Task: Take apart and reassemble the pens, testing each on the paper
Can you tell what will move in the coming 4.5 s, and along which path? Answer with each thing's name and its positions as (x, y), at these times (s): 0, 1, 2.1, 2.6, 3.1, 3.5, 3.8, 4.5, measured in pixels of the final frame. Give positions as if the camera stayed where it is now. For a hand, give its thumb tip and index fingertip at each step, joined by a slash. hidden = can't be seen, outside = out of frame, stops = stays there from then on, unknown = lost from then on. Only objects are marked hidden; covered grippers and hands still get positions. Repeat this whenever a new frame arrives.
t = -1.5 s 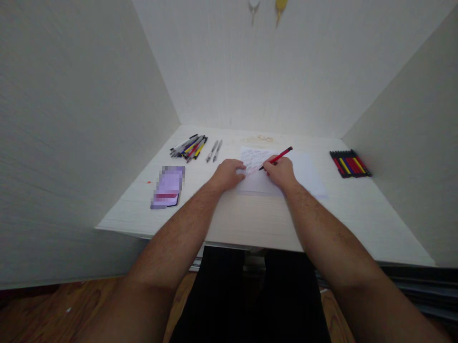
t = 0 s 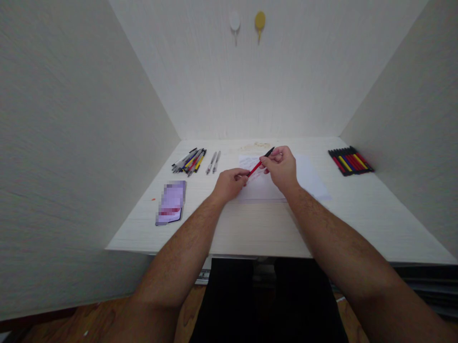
red pen with black grip: (259, 164) (258, 164) (270, 156) (283, 142) (330, 150) (363, 155) stops
right hand: (261, 158)/(272, 155) (260, 158)/(269, 157) (257, 165)/(260, 163) (273, 155)/(272, 152) unknown

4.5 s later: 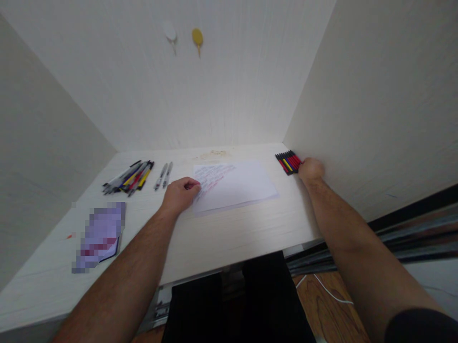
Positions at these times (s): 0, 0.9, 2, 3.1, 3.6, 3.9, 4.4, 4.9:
yellow pen barrel: (145, 177) (145, 177) (145, 177) (145, 177) (148, 179) (151, 175) (156, 166) (209, 177)
left hand: (200, 186)/(199, 186) (200, 187)/(199, 186) (199, 192)/(201, 189) (164, 185)/(153, 184) (164, 185)/(158, 188) unknown

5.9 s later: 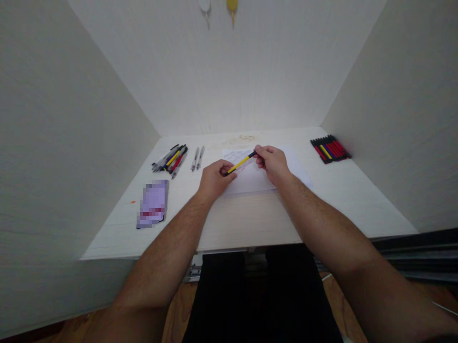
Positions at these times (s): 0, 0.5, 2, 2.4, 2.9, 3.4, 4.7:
right hand: (254, 144)/(257, 153) (255, 145)/(259, 153) (251, 147)/(255, 150) (250, 148)/(258, 154) (251, 150)/(253, 151) (252, 152)/(250, 147) (252, 157)/(250, 144)

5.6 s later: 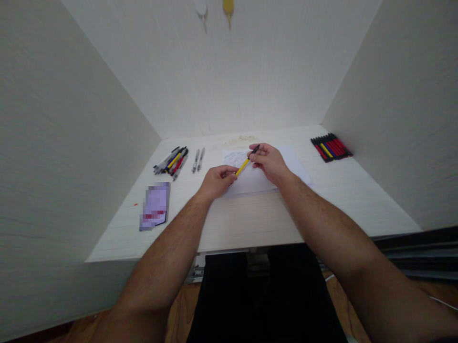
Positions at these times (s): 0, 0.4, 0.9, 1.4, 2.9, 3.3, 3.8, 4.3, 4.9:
yellow pen barrel: (242, 168) (240, 167) (241, 167) (239, 168) (230, 166) (231, 169) hidden hidden (228, 175)
black pen grip section: hidden hidden hidden (263, 139) (259, 143) (255, 147) (245, 154) (246, 151) (241, 165)
thin ink refill: hidden hidden hidden (249, 155) (247, 161) (247, 164) (242, 166) (241, 166) (227, 155)
left hand: (236, 177)/(239, 174) (235, 176)/(237, 173) (237, 176)/(238, 174) (234, 176)/(236, 175) (228, 175)/(229, 172) (229, 175)/(230, 173) (238, 175)/(239, 173) (235, 176)/(238, 175) (225, 170)/(227, 170)
right hand: (249, 157)/(251, 149) (248, 158)/(249, 147) (247, 152)/(253, 155) (256, 142)/(257, 143) (254, 148)/(254, 148) (251, 152)/(251, 151) (246, 160)/(247, 157) (246, 153)/(249, 153) (246, 171)/(244, 168)

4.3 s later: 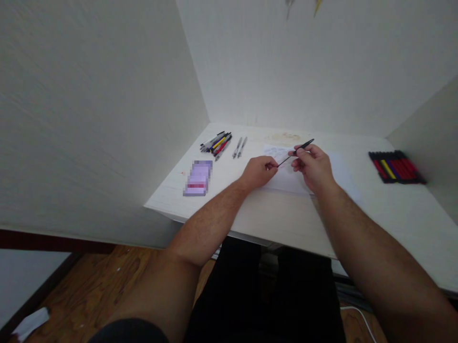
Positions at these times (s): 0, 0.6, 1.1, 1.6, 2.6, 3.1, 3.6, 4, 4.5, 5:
black pen grip section: (306, 145) (288, 160) (279, 167) stops
thin ink refill: (284, 161) (272, 147) (284, 155) (285, 155) (278, 152) (286, 157) (300, 157) (286, 168) stops
small pen spring: hidden hidden hidden (303, 153) (287, 169) stops
left hand: (275, 169)/(278, 169) (266, 161)/(267, 162) (272, 167)/(273, 167) (273, 167)/(274, 168) (270, 165)/(270, 167) (274, 167)/(276, 168) (264, 158)/(266, 160) (256, 161)/(257, 162) stops
right hand: (296, 149)/(297, 149) (286, 167)/(285, 164) (288, 159)/(287, 157) (303, 147)/(304, 149) (286, 170)/(287, 166) (285, 159)/(286, 159) (298, 153)/(297, 156) (316, 159)/(314, 160) stops

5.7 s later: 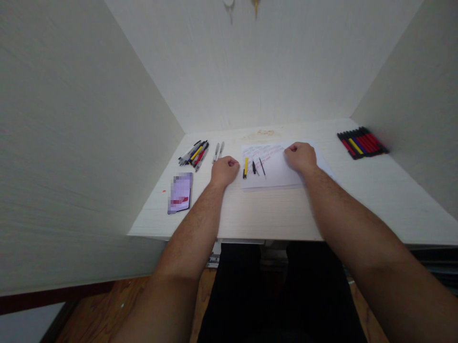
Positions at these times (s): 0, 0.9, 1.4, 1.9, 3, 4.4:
left hand: (238, 165)/(237, 165) (237, 166)/(237, 165) (237, 165)/(238, 166) (241, 168)/(239, 164) (238, 162)/(237, 161) (238, 158)/(244, 156)
right hand: (288, 151)/(287, 153) (287, 151)/(287, 153) (288, 152)/(287, 154) (283, 156)/(285, 153) (282, 151)/(284, 150) (265, 160)/(258, 159)

